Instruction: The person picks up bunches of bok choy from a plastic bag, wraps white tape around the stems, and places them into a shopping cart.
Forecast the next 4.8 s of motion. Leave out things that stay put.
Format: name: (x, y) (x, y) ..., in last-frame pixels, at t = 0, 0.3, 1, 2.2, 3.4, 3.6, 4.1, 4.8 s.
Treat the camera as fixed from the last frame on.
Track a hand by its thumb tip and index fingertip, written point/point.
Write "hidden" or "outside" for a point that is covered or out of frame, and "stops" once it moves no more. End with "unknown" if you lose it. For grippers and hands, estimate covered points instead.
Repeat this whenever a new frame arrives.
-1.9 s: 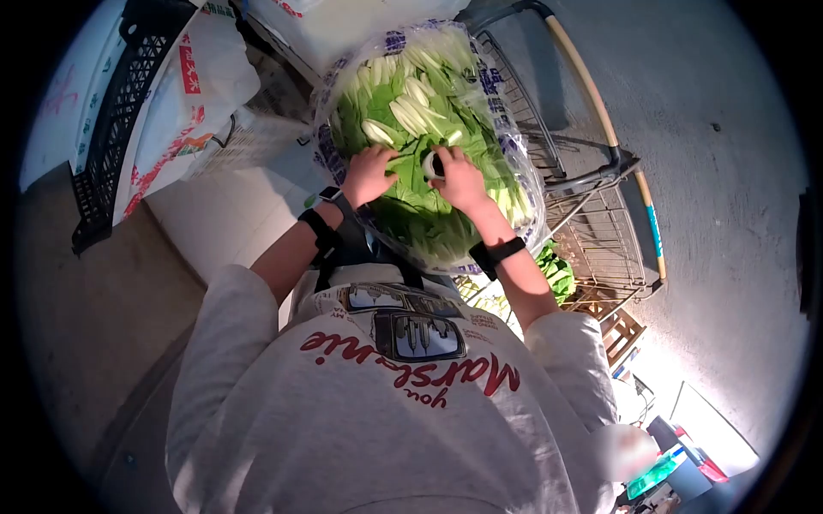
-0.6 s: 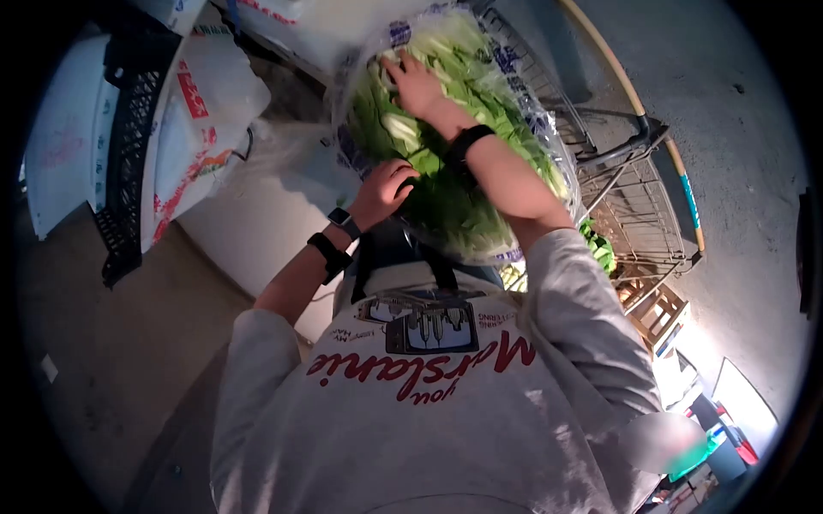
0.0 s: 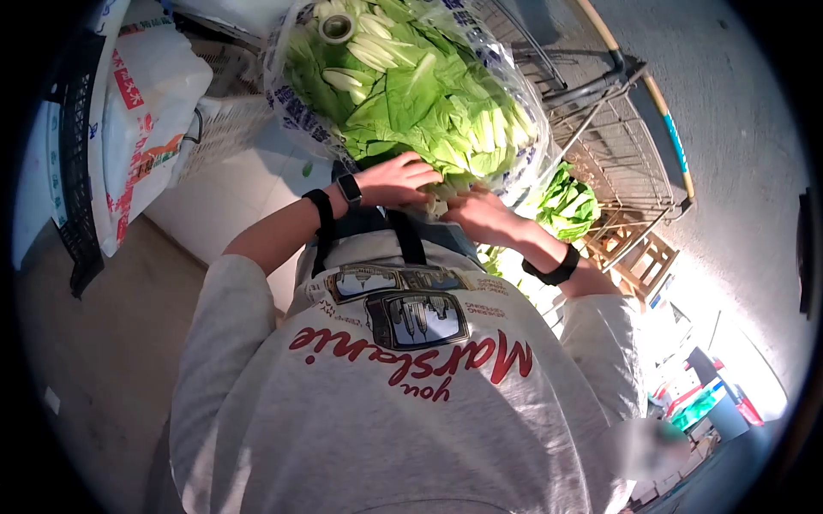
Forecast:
bunch of bok choy: (418, 186) (420, 193) (408, 173) (365, 99) (368, 77) (365, 80) (380, 88) (379, 119)
left hand: (417, 192)/(434, 194) (412, 192)/(427, 187) (383, 179)/(397, 166) (324, 58)/(348, 25) (340, 31)/(370, 10) (351, 78)/(342, 4) (368, 35)/(379, 23) (390, 94)/(391, 54)
right hand: (462, 218)/(443, 217) (468, 223)/(457, 220) (462, 198)/(450, 181) (407, 21)/(410, 33) outside (537, 1)/outside (383, 11)/outside (361, 53)/(377, 20)

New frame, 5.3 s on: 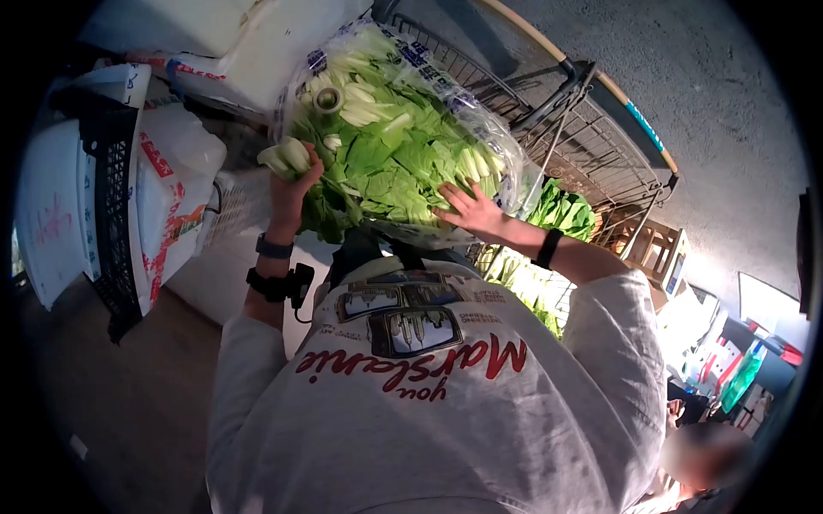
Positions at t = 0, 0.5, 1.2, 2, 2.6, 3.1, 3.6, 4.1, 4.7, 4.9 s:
bunch of bok choy: (312, 190) (326, 225) (327, 187) (361, 173) (351, 151) (319, 160) (314, 170) (340, 167) (352, 170) (360, 177)
left hand: (320, 163)/(311, 145) (335, 200)/(327, 186) (339, 155)/(334, 141) (378, 145)/(369, 118) (378, 132)/(362, 80) (326, 134)/(316, 102) (319, 149)/(306, 119) (337, 116)/(336, 110) (324, 124)/(338, 114) (339, 141)/(336, 123)
right hand: (461, 207)/(434, 201) (444, 197)/(432, 183) (417, 97)/(415, 76) (401, 84)/(421, 79) (348, 113)/(363, 90) (438, 158)/(419, 152) (416, 142)/(411, 133) (343, 144)/(352, 131) (337, 136)/(337, 121) (405, 141)/(395, 118)

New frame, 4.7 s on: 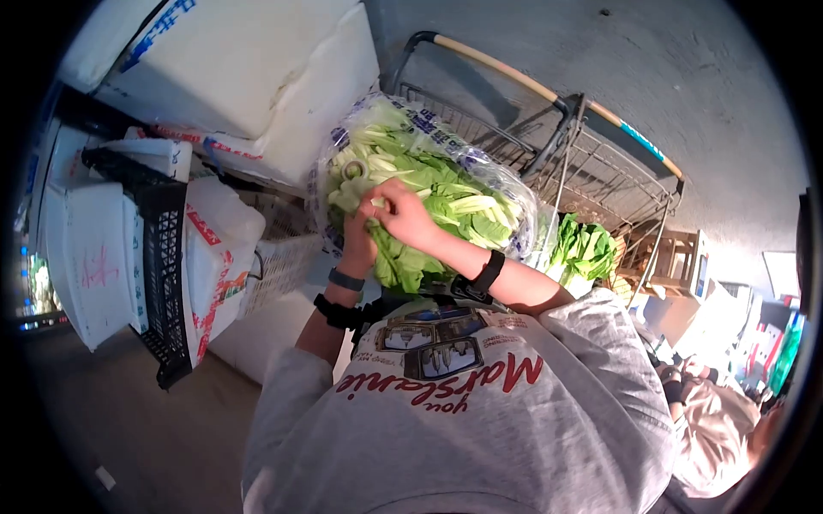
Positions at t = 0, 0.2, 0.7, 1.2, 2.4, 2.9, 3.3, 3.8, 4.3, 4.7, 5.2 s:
bunch of bok choy: (386, 235) (393, 240) (342, 260) (397, 227) (337, 259) (366, 255) (364, 275) (385, 276) (405, 260) (394, 264) (386, 263)
left hand: (356, 196)/(367, 186) (372, 211)/(366, 195) (324, 231)/(313, 211) (393, 187)/(382, 170) (312, 236)/(291, 217) (360, 241)/(347, 222) (354, 260)/(329, 242) (378, 255)/(348, 231) (405, 237)/(383, 215) (394, 238)/(377, 218) (384, 243)/(365, 224)
right hand: (370, 207)/(368, 194) (427, 205)/(416, 186) (485, 206)/(489, 191) (386, 199)/(395, 181) (504, 247)/(512, 237) (505, 246)/(496, 230) (507, 235)/(507, 206) (491, 228)/(496, 200) (506, 231)/(508, 212) (510, 225)/(514, 214) (476, 274)/(471, 252)

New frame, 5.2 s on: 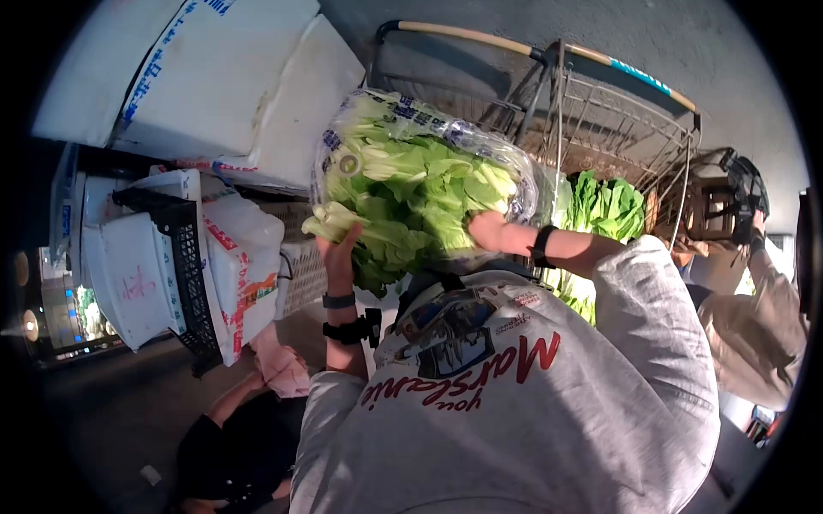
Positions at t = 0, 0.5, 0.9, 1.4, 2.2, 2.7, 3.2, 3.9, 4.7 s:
bunch of bok choy: (366, 240) (367, 243) (375, 231) (334, 243) (311, 220) (319, 204) (338, 196) (360, 200) (325, 216)
left hand: (360, 222)/(343, 208) (363, 232)/(343, 194) (379, 231)/(357, 195) (320, 232)/(313, 216) (299, 212)/(294, 192) (319, 187)/(315, 165) (327, 184)/(328, 158) (354, 186)/(337, 151) (313, 206)/(320, 194)
right hand: (480, 245)/(474, 224) (420, 202)/(419, 190) (366, 201)/(366, 198) (366, 172)/(364, 152) (383, 146)/(385, 136) (325, 138)/(329, 140) (314, 175)/(329, 129) (347, 162)/(361, 127) (337, 146)/(340, 139)

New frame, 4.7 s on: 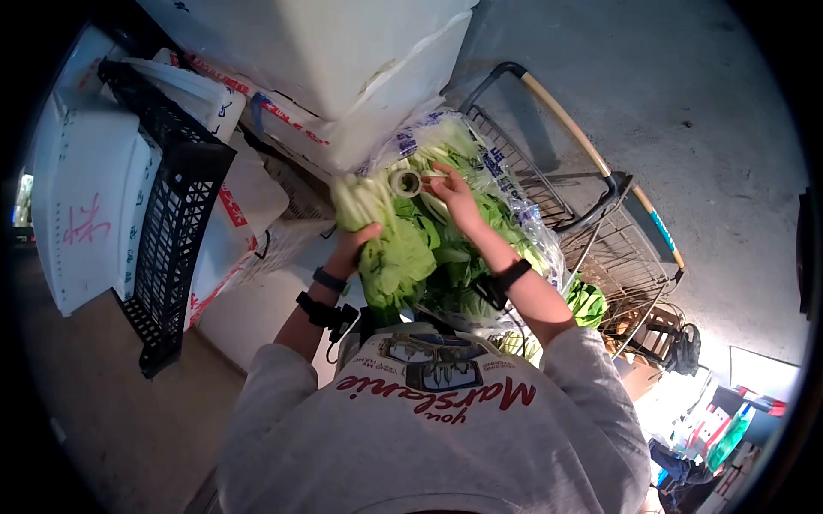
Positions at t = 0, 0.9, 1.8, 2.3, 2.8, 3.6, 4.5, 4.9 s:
white tape roll: (406, 184) (473, 248) (500, 271) (478, 251) (491, 289) (477, 296) (457, 261) (495, 304)
bunch of bok choy: (383, 242) (424, 271) (441, 270) (466, 313) (439, 279) (447, 308) (450, 305) (438, 276)
left hand: (378, 227)/(382, 210) (430, 253)/(436, 224) (457, 252)/(460, 230) (486, 322)/(502, 289) (453, 262)/(460, 258) (457, 311)/(464, 279) (453, 328)/(453, 284) (453, 278)/(427, 235)
right hand: (434, 175)/(430, 162) (469, 251)/(483, 242) (513, 287)/(511, 268) (473, 255)/(479, 246) (501, 273)/(496, 260) (475, 297)/(464, 274) (471, 271)/(450, 257) (491, 313)/(486, 284)

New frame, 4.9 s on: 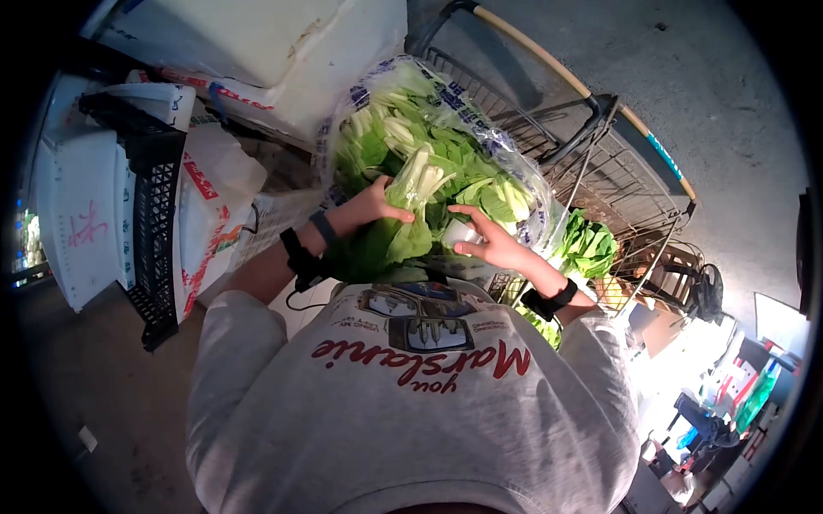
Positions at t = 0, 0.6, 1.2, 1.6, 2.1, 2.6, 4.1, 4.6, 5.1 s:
white tape roll: (460, 236) (407, 162) (440, 223) (414, 162) (445, 204) (450, 205) (427, 186) stops
bunch of bok choy: (401, 216) (417, 236) (379, 215) (417, 227) (406, 215) (421, 228) (589, 231) (575, 242) (593, 244)
left hand: (412, 214)/(389, 178) (416, 256)/(421, 206) (383, 220)/(369, 180) (416, 237)/(420, 195) (415, 217)/(395, 160) (432, 231)/(437, 182) (537, 278)/(574, 280) (565, 257)/(560, 250) (481, 193)/(489, 196)
right hand: (456, 246)/(448, 216) (430, 164)/(402, 144) (442, 224)/(429, 193) (425, 157)/(406, 154) (439, 200)/(429, 195) (439, 223)/(449, 181) (574, 261)/(560, 246) (553, 259)/(571, 253) (577, 197)/(578, 186)

